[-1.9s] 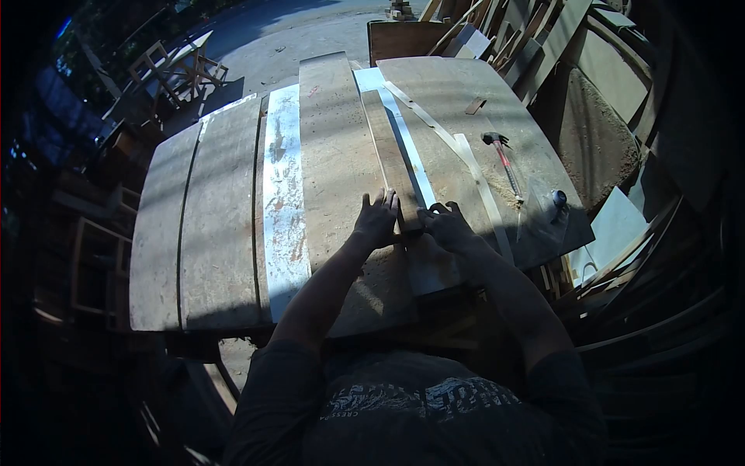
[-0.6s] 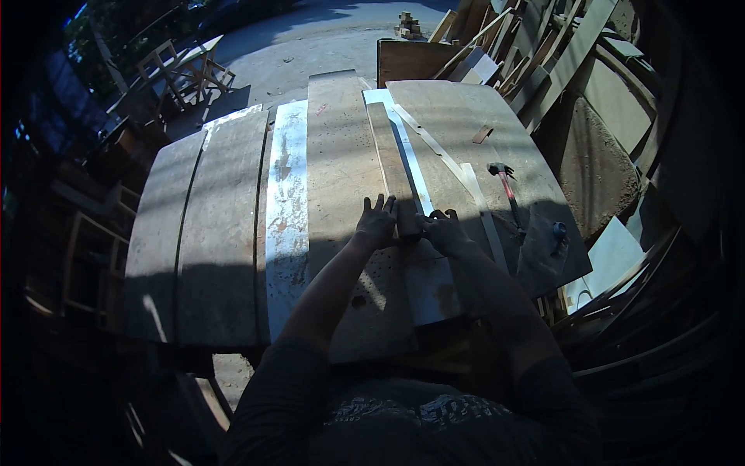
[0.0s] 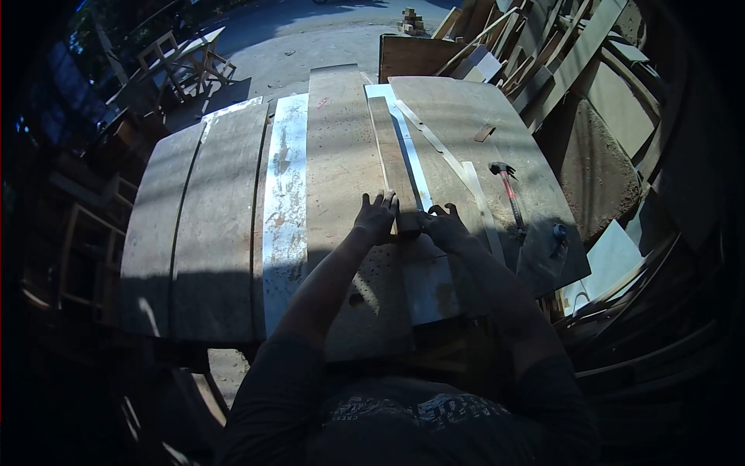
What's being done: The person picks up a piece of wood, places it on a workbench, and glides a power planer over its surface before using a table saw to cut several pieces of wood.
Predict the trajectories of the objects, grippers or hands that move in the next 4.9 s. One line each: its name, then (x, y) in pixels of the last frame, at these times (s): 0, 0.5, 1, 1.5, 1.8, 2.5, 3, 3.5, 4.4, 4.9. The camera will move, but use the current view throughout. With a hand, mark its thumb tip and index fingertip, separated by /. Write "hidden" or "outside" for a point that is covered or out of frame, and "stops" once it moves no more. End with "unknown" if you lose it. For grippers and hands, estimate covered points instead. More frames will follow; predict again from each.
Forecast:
pair of wooden boards: (393, 162) (391, 155) (389, 150) (387, 147) (386, 145) (384, 140) (382, 137) (380, 133) (376, 118) (372, 110)
right hand: (433, 228)/(419, 214) (426, 220)/(417, 207) (423, 213)/(415, 200) (423, 207)/(414, 195) (423, 205)/(413, 192) (418, 198)/(410, 185) (419, 196)/(410, 183) (417, 189)/(408, 178) (412, 171)/(404, 160) (409, 159)/(400, 149)

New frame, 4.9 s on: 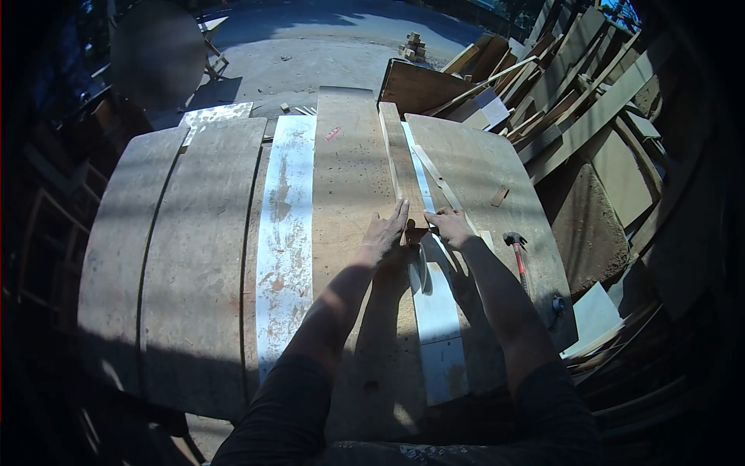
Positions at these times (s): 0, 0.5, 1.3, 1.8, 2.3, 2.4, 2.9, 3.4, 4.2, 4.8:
pair of wooden boards: (402, 162) (396, 147) (391, 141) (384, 132) (312, 340) (310, 382) (287, 435) (158, 328) (129, 302) (212, 317)
single wooden strip: hidden hidden hidden (374, 139) (274, 322) (249, 348) (182, 372) (182, 323) (173, 326) (173, 326)
left hand: (392, 224)/(403, 203) (393, 217)/(395, 181) (319, 194)/(306, 156) (350, 180)/(332, 164) (292, 337)/(291, 322) (264, 377)/(266, 362) (194, 398)/(193, 388) (191, 357)/(178, 343) (118, 317)/(148, 317) (231, 384)/(239, 377)
right hand: (435, 228)/(425, 214) (438, 214)/(422, 194) (401, 183)/(419, 165) (405, 168)/(400, 173) (364, 404)/(343, 381) (368, 421)/(340, 403) (336, 441)/(293, 455) (196, 360)/(169, 364) (122, 320)/(140, 340) (231, 399)/(242, 378)

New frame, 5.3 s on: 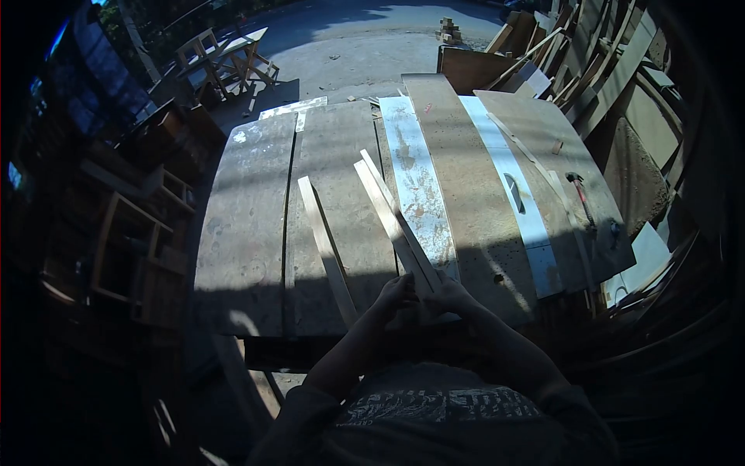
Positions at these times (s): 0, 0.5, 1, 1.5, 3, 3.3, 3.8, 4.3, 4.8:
pair of wooden boards: (397, 231) (462, 254) (558, 304) (582, 317) (563, 316) (563, 315) (558, 317) (557, 314) (554, 304)
left hand: (411, 272)/(415, 280) (468, 281)/(462, 284) (558, 328)/(549, 328) (581, 338)/(580, 333) (563, 345)/(559, 343) (563, 346)/(559, 344) (560, 338)/(553, 339) (558, 345)/(550, 345) (548, 322)/(546, 301)
right hand: (429, 297)/(434, 273) (493, 339)/(503, 316) (562, 371)/(563, 361) (582, 361)/(563, 365) (564, 372)/(557, 369) (563, 372)/(560, 363) (561, 376)/(566, 359) (563, 369)/(566, 359) (559, 359)/(565, 346)

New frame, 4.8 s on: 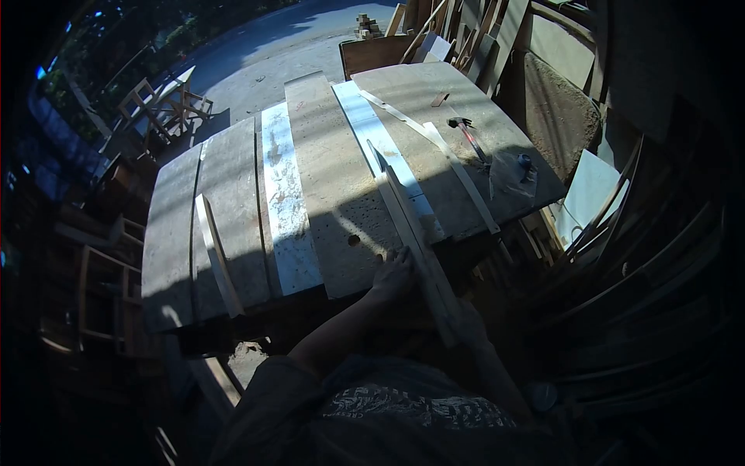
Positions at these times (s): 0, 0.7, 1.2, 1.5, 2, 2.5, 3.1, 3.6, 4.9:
pair of wooden boards: (419, 252) (413, 240) (403, 222) (400, 211) (389, 190) (378, 169) (370, 150) (392, 201) (546, 244)
left hand: (416, 273)/(409, 250) (410, 258)/(402, 237) (402, 239)/(394, 220) (404, 254)/(398, 233) (408, 262)/(402, 237) (401, 248)/(396, 224) (389, 217)/(386, 201) (422, 289)/(425, 271) (546, 260)/(542, 253)
right hand: (446, 314)/(455, 299) (439, 296)/(447, 286) (429, 271)/(437, 264) (425, 259)/(433, 255) (414, 234)/(422, 227) (402, 211)/(411, 207) (394, 190)/(403, 180) (420, 259)/(428, 253) (543, 333)/(545, 311)

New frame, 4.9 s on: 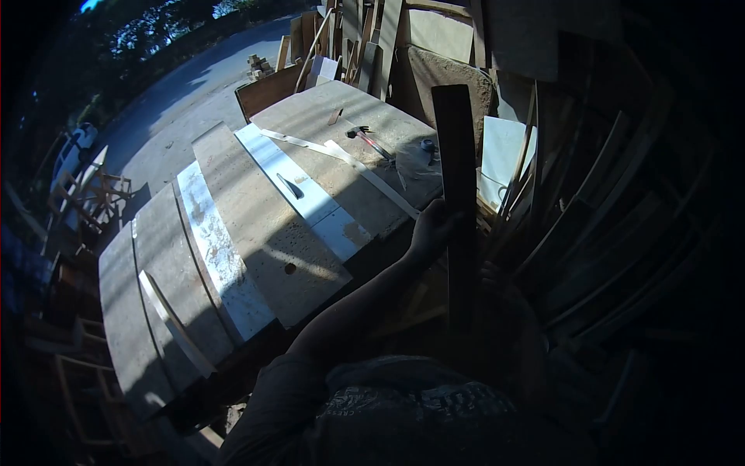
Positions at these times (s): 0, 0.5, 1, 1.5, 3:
pair of wooden boards: (460, 204) (403, 236) (368, 236) (350, 255) (354, 251)
left hand: (462, 216)/(458, 212) (392, 214)/(400, 220) (370, 232)/(381, 233) (332, 241)/(358, 240) (344, 246)/(339, 255)
right hand: (493, 283)/(487, 264) (441, 304)/(448, 281) (421, 307)/(431, 281) (409, 328)/(413, 289) (398, 312)/(398, 305)

